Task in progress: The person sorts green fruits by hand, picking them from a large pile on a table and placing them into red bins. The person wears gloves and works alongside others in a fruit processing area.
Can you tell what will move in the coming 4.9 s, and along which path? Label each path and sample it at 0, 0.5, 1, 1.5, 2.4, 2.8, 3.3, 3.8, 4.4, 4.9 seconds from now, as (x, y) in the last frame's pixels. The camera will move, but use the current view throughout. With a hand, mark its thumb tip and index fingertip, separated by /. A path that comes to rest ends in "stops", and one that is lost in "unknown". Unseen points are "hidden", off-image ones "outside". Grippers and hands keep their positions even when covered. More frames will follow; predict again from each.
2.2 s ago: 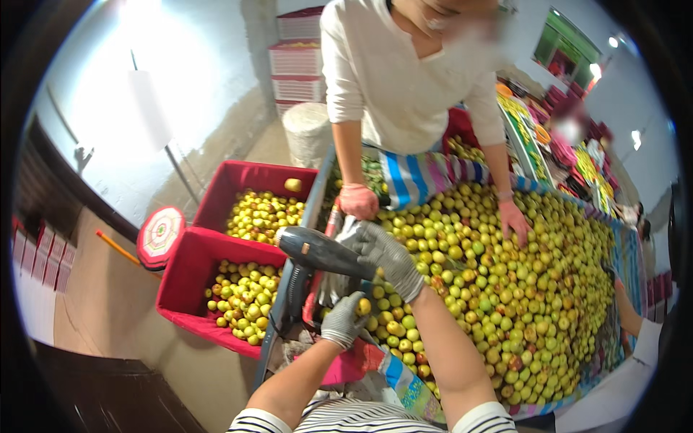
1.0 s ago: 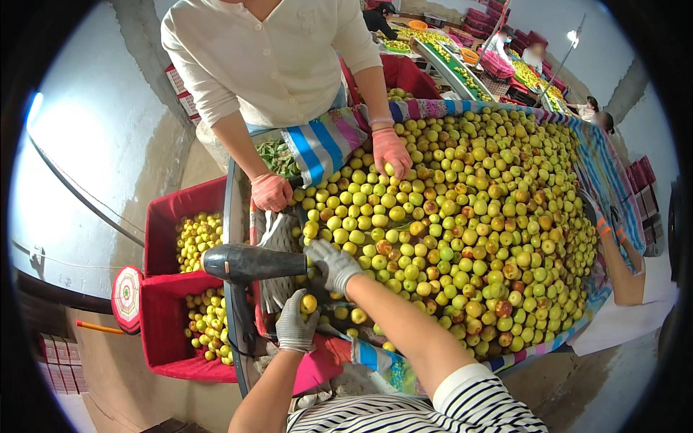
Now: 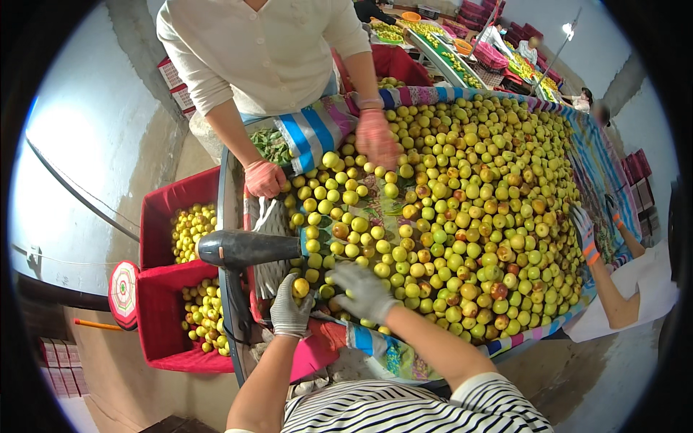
yellow jujube fruit: (301, 287) (303, 286) (301, 289) (300, 292) (305, 282) (309, 282) (302, 282) (326, 280) (316, 278) (309, 282)
green jujube fruit: hidden hidden hidden hidden hidden hidden (307, 308) (325, 304) (316, 301) (311, 304)
left hand: (310, 295)/(293, 276) (312, 295)/(296, 276) (310, 296)/(293, 276) (306, 301)/(291, 281) (314, 289)/(300, 269) (318, 292)/(303, 270) (298, 289)/(312, 271) (319, 281)/(334, 274) (298, 266)/(325, 272) (293, 266)/(325, 272)
right hand: (341, 297)/(333, 273) (373, 306)/(386, 263) (316, 303)/(306, 275) (392, 208)/(402, 183) (389, 309)/(391, 281) (437, 348)/(445, 311) (346, 291)/(351, 267) (438, 230)/(447, 226) (366, 277)/(370, 258) (359, 284)/(362, 260)

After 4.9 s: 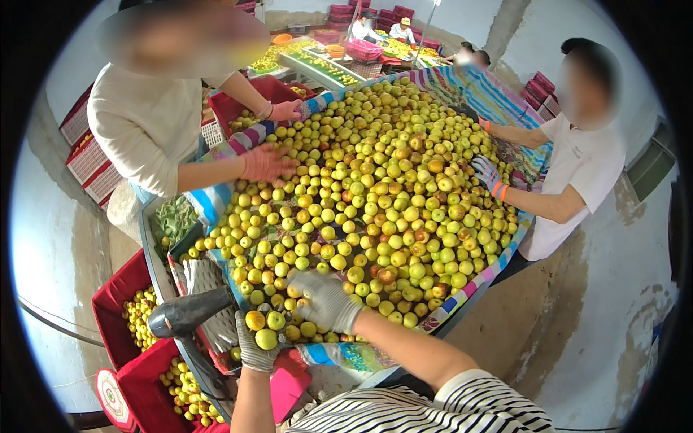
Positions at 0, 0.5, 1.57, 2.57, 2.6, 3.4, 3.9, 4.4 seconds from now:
yellow jujube fruit: (256, 320) (259, 323) (270, 320) (275, 323) (276, 323) (300, 392) (220, 414) (208, 401)
green jujube fruit: (266, 339) (269, 342) (277, 339) (280, 341) (282, 342) (310, 409) (237, 429) (221, 406)
left hand: (236, 311)/(266, 306) (239, 311)/(267, 316) (251, 305)/(276, 309) (255, 305)/(279, 311) (255, 304)/(279, 310) (281, 377)/(308, 364) (196, 408)/(210, 378) (193, 398)/(199, 385)
right hand: (297, 305)/(292, 282) (409, 254)/(413, 230) (373, 271)/(380, 258) (338, 283)/(342, 267) (339, 282)/(343, 265) (282, 385)/(278, 365) (224, 400)/(209, 375) (351, 319)/(340, 296)

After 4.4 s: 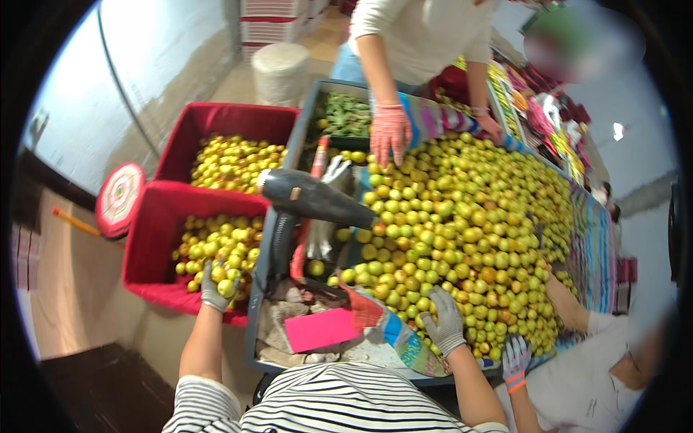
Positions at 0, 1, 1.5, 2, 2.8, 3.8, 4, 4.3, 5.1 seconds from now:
left hand: (207, 261)/(223, 254) (354, 271)/(347, 243) (367, 277)/(371, 246) (417, 245)/(427, 233) (372, 208)/(373, 201) (353, 273)/(346, 258) (351, 273)/(344, 258) (357, 276)/(348, 259) (358, 278)/(351, 263)
right hand: (423, 315)/(431, 292) (376, 292)/(373, 266) (435, 275)/(439, 260) (399, 292)/(403, 276) (393, 287)/(402, 272) (371, 298)/(375, 264) (360, 271)/(362, 242) (420, 211)/(430, 186) (370, 248)/(373, 223)

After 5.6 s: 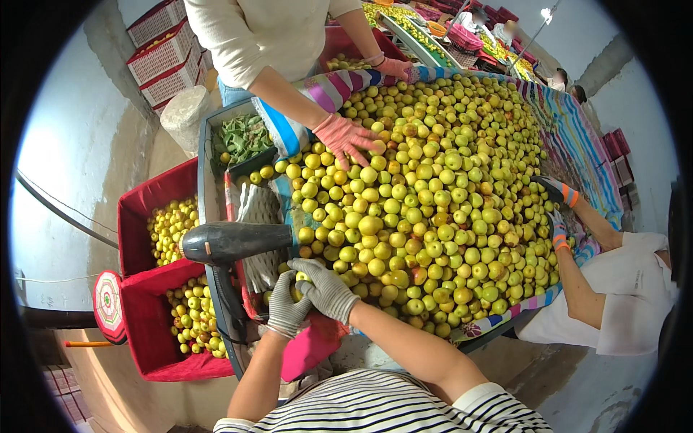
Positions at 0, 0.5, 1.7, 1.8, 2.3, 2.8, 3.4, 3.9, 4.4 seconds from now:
yellow-green jujube fruit: (303, 278) (310, 281) (301, 287) (268, 295) hidden hidden hidden hidden hidden
left hand: (312, 291)/(299, 273) (322, 291)/(305, 271) (315, 298)/(299, 274) (283, 301)/(264, 279) (178, 303)/(171, 301) (235, 317)/(226, 302) (313, 287)/(301, 261) (300, 285)/(296, 261) (305, 282)/(297, 260)
right hand: (299, 285)/(292, 263) (411, 213)/(417, 181) (388, 310)/(372, 294) (389, 308)/(374, 294) (339, 304)/(331, 275) (303, 255)/(304, 220) (394, 276)/(394, 258) (311, 270)/(308, 257) (440, 247)/(442, 243)

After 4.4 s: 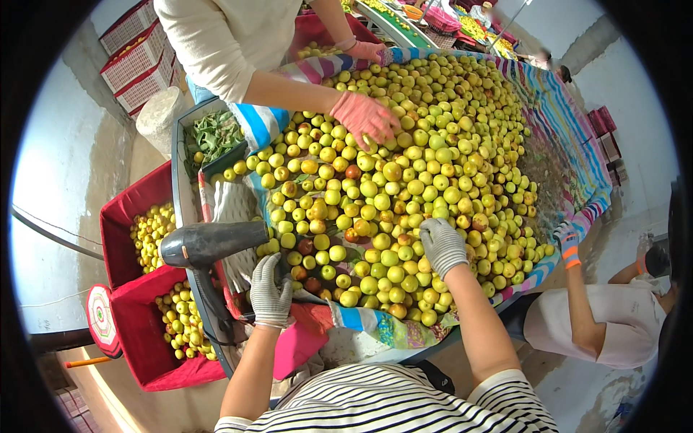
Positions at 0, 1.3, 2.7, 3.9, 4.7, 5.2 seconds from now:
small yellow jujube fruit: hidden (286, 256) (281, 272) (281, 269) (184, 268) hidden
dark red jujube fruit: hidden hidden (301, 266) (300, 266) (204, 265) hidden
red-spotted yellow jujube fruit: hidden hidden hidden (433, 227) (368, 261) (326, 273)
left hand: (285, 278)/(275, 256) (275, 256)/(286, 243) (263, 255)/(293, 251) (267, 256)/(293, 251) (164, 257)/(193, 241) (282, 274)/(285, 260)
right hand: (422, 231)/(423, 227) (287, 268)/(288, 242) (306, 277)/(301, 251) (431, 240)/(441, 220) (355, 274)/(364, 254) (317, 287)/(321, 258)

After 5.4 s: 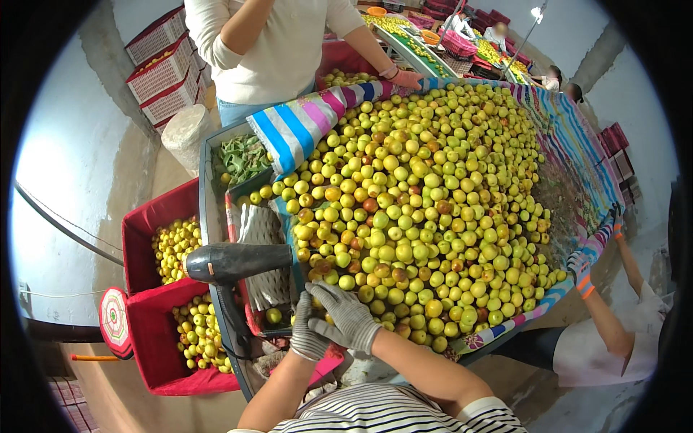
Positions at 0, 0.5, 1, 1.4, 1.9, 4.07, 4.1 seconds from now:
red-spotted yellow jujube fruit: (336, 301) (313, 313) (310, 309) (313, 311) (318, 318) (294, 285) (294, 284)
left hand: (302, 292)/(320, 283) (323, 317)/(308, 299) (320, 313)/(306, 295) (322, 315)/(309, 298) (327, 321)/(313, 304) (304, 281)/(292, 277) (301, 280)/(289, 276)
right hand: (313, 321)/(312, 285) (374, 237)/(386, 208) (292, 278)/(293, 247) (411, 165)/(421, 141) (345, 170)/(360, 147) (382, 285)/(392, 252) (373, 289)/(380, 254)

